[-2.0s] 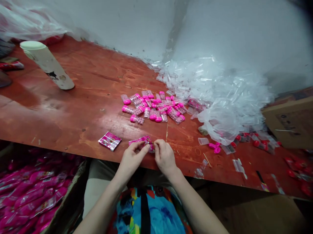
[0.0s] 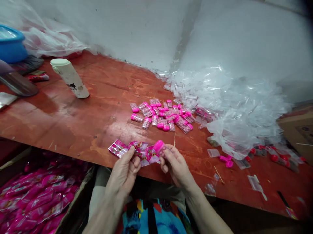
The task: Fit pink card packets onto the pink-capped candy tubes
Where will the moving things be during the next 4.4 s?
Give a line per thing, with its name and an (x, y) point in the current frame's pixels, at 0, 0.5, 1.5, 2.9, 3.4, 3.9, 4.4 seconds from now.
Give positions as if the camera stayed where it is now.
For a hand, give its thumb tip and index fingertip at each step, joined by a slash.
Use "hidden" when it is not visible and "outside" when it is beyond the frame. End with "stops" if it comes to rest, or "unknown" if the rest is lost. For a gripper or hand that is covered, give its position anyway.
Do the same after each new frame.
pink card packet: (139, 150) (145, 153) (145, 154) (149, 153) (149, 154) (150, 156) (147, 157)
pink-capped candy tube: (161, 150) (159, 156) (156, 163) (158, 162) (155, 164) (155, 163) (151, 162)
left hand: (138, 147)/(133, 155) (142, 151)/(141, 158) (154, 158)/(153, 175) (156, 159)/(158, 170) (154, 157)/(155, 172) (157, 162)/(154, 183) (148, 157)/(151, 169)
right hand: (165, 149)/(162, 148) (164, 158)/(159, 157) (160, 166)/(155, 157) (159, 164)/(156, 155) (160, 166)/(154, 156) (161, 165)/(157, 155) (161, 160)/(153, 155)

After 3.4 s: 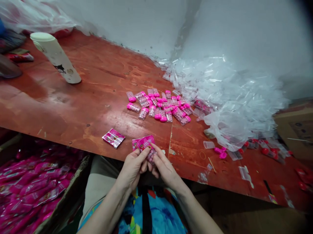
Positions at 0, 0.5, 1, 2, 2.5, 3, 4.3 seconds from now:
pink card packet: (144, 144) (145, 145) (142, 146) (134, 147) hidden hidden hidden
pink-capped candy tube: (151, 153) (150, 152) (146, 151) (137, 153) hidden hidden hidden
pink-capped candy tube: (144, 113) (144, 113) (144, 113) (144, 113) (144, 113) (143, 119) (166, 142)
left hand: (150, 147)/(150, 161) (152, 151)/(148, 171) (143, 146)/(146, 158) (137, 151)/(134, 144) unknown
right hand: (155, 155)/(150, 145) (157, 154)/(153, 145) (157, 149)/(149, 145) (144, 155)/(141, 149) (138, 124)/(134, 121) (144, 122)/(143, 115) (160, 146)/(162, 138)

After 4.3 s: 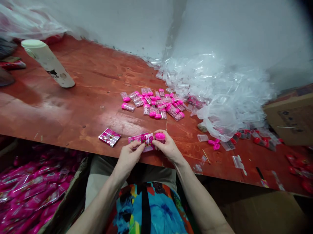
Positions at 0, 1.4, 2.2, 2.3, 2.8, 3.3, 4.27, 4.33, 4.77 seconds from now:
pink card packet: (147, 140) (143, 141) (142, 144) (140, 143) (143, 146) (143, 146) (141, 145) stops
pink-capped candy tube: (159, 138) (155, 140) (155, 141) (158, 146) (154, 147) (156, 146) (153, 150) (153, 150) (151, 153)
right hand: (153, 141)/(155, 134) (148, 142)/(151, 135) (152, 142)/(154, 137) (153, 144)/(154, 142) (150, 145)/(150, 144) (149, 147)/(152, 140) (150, 152)/(152, 145) (150, 152)/(152, 144) (152, 150)/(148, 145)

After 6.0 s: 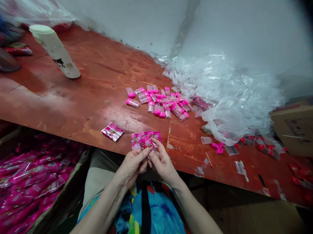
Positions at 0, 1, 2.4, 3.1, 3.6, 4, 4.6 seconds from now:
pink card packet: (156, 137) (152, 136) (157, 121) (160, 120) (162, 120) (159, 121) (155, 122)
pink-capped candy tube: (184, 116) (184, 116) (184, 116) (186, 119) (178, 132) (164, 132) (162, 133)
left hand: (149, 147)/(150, 162) (90, 152)/(93, 153) (161, 120)/(155, 129) unknown
right hand: (151, 152)/(151, 139) (156, 134)/(157, 136) (161, 121)/(160, 116) (182, 123)/(184, 116) (178, 128)/(175, 127) (167, 129)/(163, 124) (162, 132)/(162, 125)

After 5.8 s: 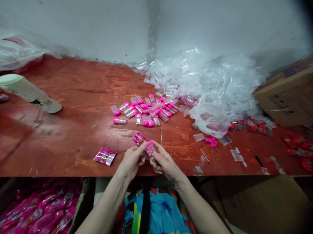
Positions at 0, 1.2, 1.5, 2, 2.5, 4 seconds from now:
pink card packet: (141, 141) (144, 148) (143, 148) hidden hidden hidden
pink card packet: hidden hidden hidden (143, 148) (139, 157) (137, 146)
left hand: (148, 142)/(146, 154) (150, 152)/(151, 163) (146, 149)/(146, 153) unknown
right hand: (154, 152)/(149, 142) (150, 153)/(148, 143) (149, 154)/(147, 147) (145, 143)/(146, 139) (144, 155)/(143, 152) (157, 125)/(156, 117)

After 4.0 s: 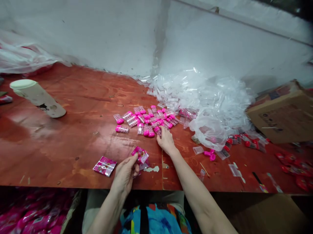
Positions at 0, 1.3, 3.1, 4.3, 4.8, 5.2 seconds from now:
pink-capped candy tube: (158, 131) (152, 166) hidden hidden hidden hidden
pink card packet: hidden hidden (143, 156) (139, 154) (137, 153) (131, 156)
pink-capped candy tube: (152, 132) (152, 132) (152, 132) (152, 132) (154, 139) (156, 145)
pink-capped candy tube: (146, 131) (146, 131) (146, 131) (146, 131) (149, 134) (152, 136)
left hand: (139, 154)/(138, 164) (149, 160)/(150, 170) (121, 183)/(119, 174) (140, 153)/(139, 162) (138, 153)/(137, 163) (133, 157)/(131, 165)
right hand: (159, 135)/(158, 127) (150, 173)/(151, 155) (148, 158)/(147, 160) (158, 144)/(154, 141) (142, 128)/(143, 123) (164, 145)/(158, 138)

